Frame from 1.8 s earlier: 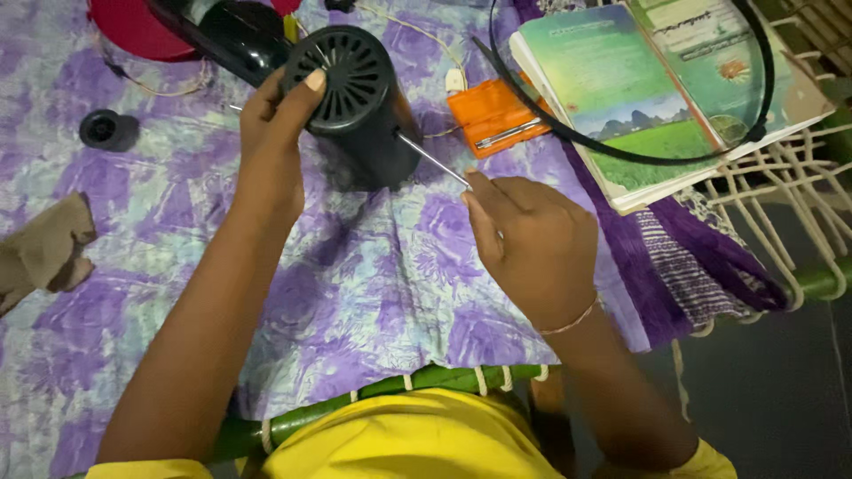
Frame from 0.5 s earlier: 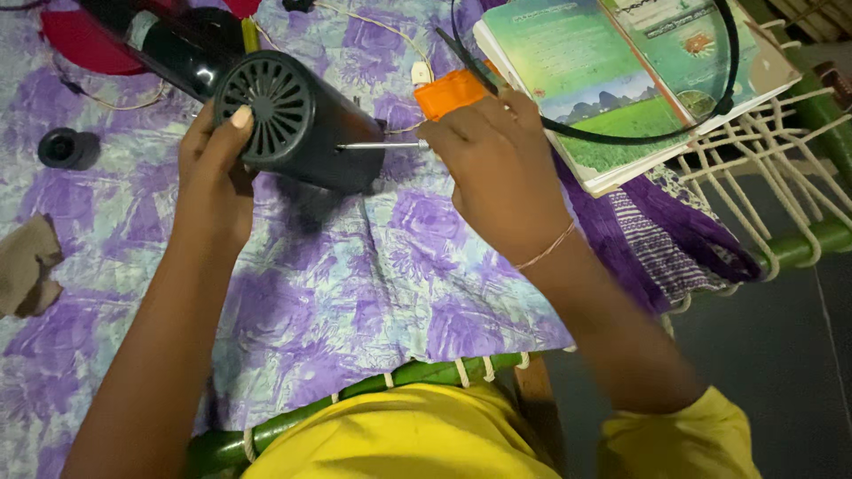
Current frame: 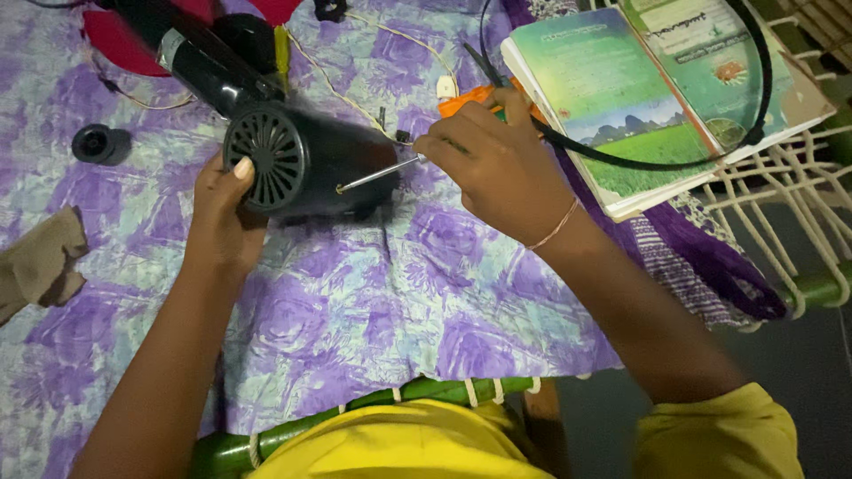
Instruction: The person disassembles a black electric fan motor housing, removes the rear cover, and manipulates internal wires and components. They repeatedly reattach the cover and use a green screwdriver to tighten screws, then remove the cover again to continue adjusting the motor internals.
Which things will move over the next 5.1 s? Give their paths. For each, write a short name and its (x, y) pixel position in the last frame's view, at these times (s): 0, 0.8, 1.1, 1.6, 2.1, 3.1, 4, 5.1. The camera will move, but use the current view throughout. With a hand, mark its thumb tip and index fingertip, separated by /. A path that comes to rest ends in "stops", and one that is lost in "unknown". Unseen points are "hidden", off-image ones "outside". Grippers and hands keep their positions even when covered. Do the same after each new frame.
black vented motor cover: (306, 162) (303, 165) (307, 167) (307, 167) (306, 166) (304, 167) (291, 172) (290, 175)
green-handled screwdriver: (421, 158) (431, 169) (435, 204) (428, 205) (423, 204) (405, 169) (381, 156) (363, 174)
right hand: (461, 152)/(421, 146) (474, 162)/(438, 157) (472, 215)/(445, 197) (469, 222)/(439, 201) (453, 215)/(432, 194) (435, 169)/(407, 160) (362, 193)/(400, 150) (327, 236)/(363, 192)

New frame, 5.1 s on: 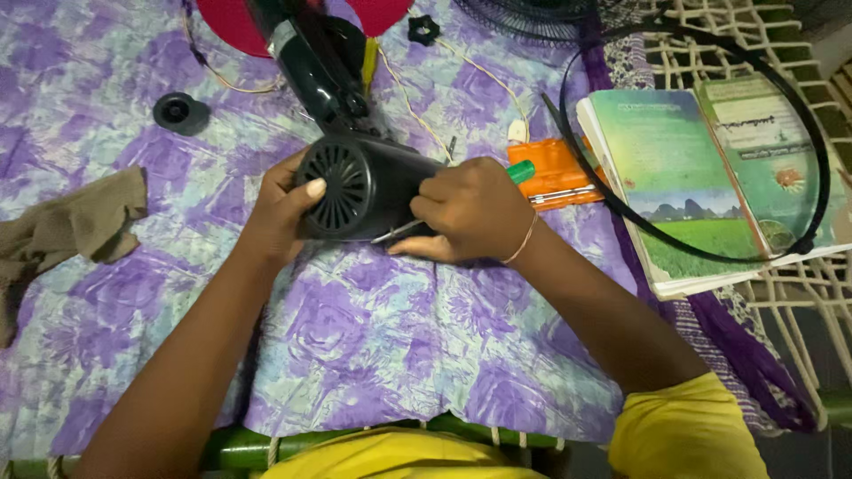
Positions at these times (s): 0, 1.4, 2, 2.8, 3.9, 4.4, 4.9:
black vented motor cover: (363, 188) (374, 198) (377, 195) (376, 195) stops
black fan body with red controls and motor: (305, 56) (299, 66) (297, 64) (298, 70) (292, 94) stops
green-handled screwdriver: (450, 208) (446, 214) (447, 227) (487, 238) (497, 244) stops
left hand: (322, 185)/(340, 151) (334, 203)/(353, 159) (336, 196)/(353, 159) (324, 201)/(347, 155) (349, 195)/(356, 153) (356, 201)/(362, 161) (346, 193)/(359, 164)
right hand: (396, 257)/(440, 221) (393, 247)/(438, 229) (404, 254)/(447, 236) (475, 254)/(504, 222) (411, 241)/(412, 234) (424, 260)/(429, 251) (409, 254)/(418, 247)

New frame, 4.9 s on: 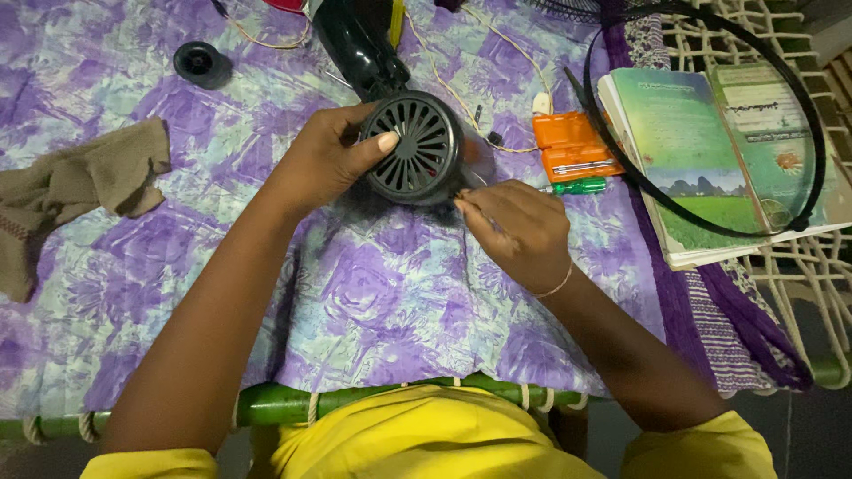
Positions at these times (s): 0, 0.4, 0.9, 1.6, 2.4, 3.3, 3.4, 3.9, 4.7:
black vented motor cover: (418, 150) (420, 157) (411, 148) (415, 155) (432, 133) (512, 107) (514, 100) stops
black fan body with red controls and motor: (351, 37) (345, 30) (349, 39) (356, 40) (354, 29) (402, 27) (402, 15) (403, 10) outside
left hand: (398, 140)/(404, 114) (400, 145)/(402, 114) (392, 139)/(399, 117) (389, 138)/(395, 121) (464, 201)/(417, 98) (509, 149)/(550, 37) stops
right hand: (460, 203)/(471, 197) (462, 215)/(473, 203) (462, 207)/(470, 191) (453, 204)/(468, 196) (474, 179)/(473, 183) (527, 128)/(531, 126) (528, 130)/(533, 129) (543, 124)/(554, 121) (568, 114)/(574, 113)

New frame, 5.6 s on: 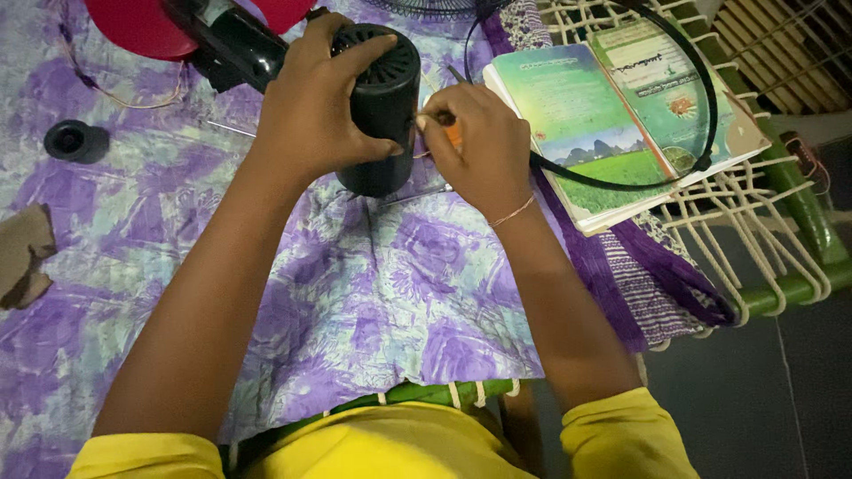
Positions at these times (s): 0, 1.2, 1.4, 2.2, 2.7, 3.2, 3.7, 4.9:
black vented motor cover: (378, 110) (378, 109) (352, 115) (272, 205) (281, 205) (283, 210) (290, 204) (380, 207)
black fan body with red controls and motor: (229, 33) (223, 23) (207, 25) (152, 83) (172, 82) (172, 78) (171, 65) (263, 60)
left hand: (390, 154)/(385, 40) (389, 156)/(385, 41) (372, 176)/(350, 60) (278, 281)/(206, 161) (196, 199)/(189, 153) (194, 204)/(232, 177) (230, 213)/(230, 157) (256, 164)/(283, 120)
right hand: (426, 119)/(434, 113) (419, 129)/(423, 121) (406, 151)/(400, 135) (328, 254)/(319, 243) (352, 206)/(360, 153) (352, 223)/(360, 197) (359, 203)/(353, 173) (437, 269)/(405, 268)

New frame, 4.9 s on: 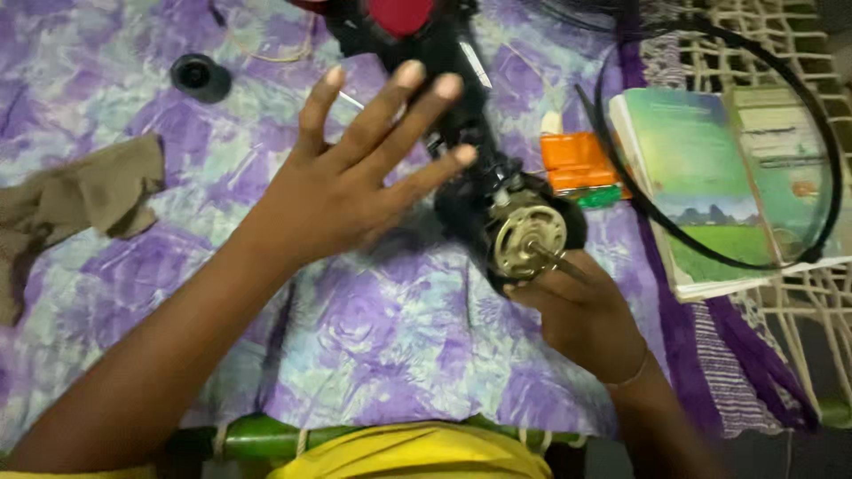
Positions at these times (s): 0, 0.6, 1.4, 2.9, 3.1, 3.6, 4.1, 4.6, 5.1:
black vented motor cover: (499, 229) (491, 193) (489, 195) (484, 201) (484, 201) (485, 199) (485, 180) (478, 166) (485, 167)
black fan body with red controls and motor: (429, 60) (263, 209) (255, 210) (265, 227) (265, 227) (263, 226) (250, 200) (240, 192) (247, 202)
left hand: (409, 168)/(470, 141) (385, 229)/(395, 170) (374, 217)/(390, 175) (383, 248)/(383, 199) (385, 246)/(386, 197) (374, 244)/(381, 200) (381, 182)/(387, 164) (376, 180)/(389, 157) (369, 208)/(395, 169)
right hand: (542, 304)/(514, 297) (559, 237)/(546, 226) (474, 250)/(537, 145) (483, 258)/(511, 147) (484, 258)/(504, 152) (482, 264)/(509, 160) (483, 247)/(520, 182) (479, 236)/(516, 174) (475, 241)/(515, 163)

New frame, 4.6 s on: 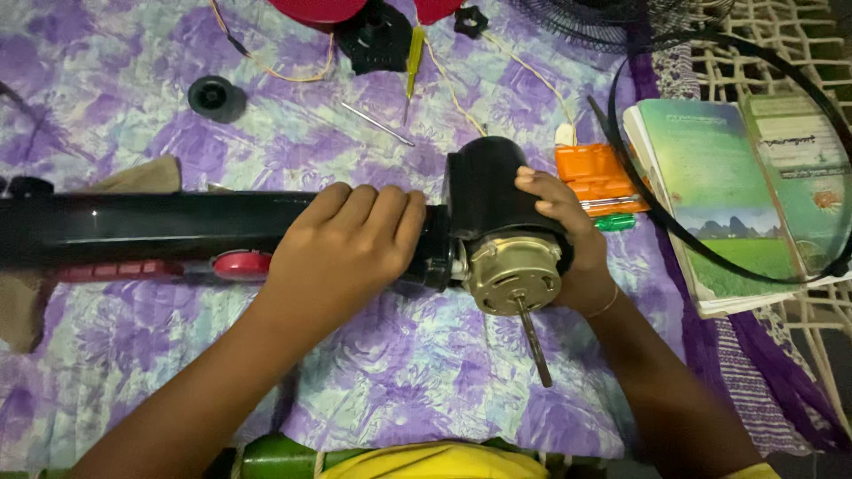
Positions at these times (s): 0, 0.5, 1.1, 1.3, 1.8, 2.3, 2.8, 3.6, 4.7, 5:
black vented motor cover: (495, 197) (502, 194) (497, 195) (499, 194) (509, 192) (508, 195) (505, 197) (514, 198) (508, 236) (504, 239)
black fan body with red controls and motor: (242, 236) (251, 244) (259, 242) (258, 245) (263, 215) (268, 226) (258, 231) (267, 221) (269, 135) (265, 143)
left hand: (386, 215)/(400, 191) (379, 242)/(406, 200) (383, 261)/(407, 213) (382, 274)/(407, 215) (397, 265)/(408, 217) (393, 253)/(424, 204) (399, 257)/(421, 205) (396, 269)/(428, 205) (414, 231)/(416, 177) (416, 239)/(421, 185)
right hand: (496, 265)/(536, 205) (492, 270)/(535, 193) (484, 277)/(522, 187) (483, 283)/(523, 181) (490, 280)/(535, 180) (486, 282)/(532, 200) (491, 273)/(531, 205) (489, 289)/(541, 201) (507, 262)/(544, 171) (547, 256)/(579, 146)

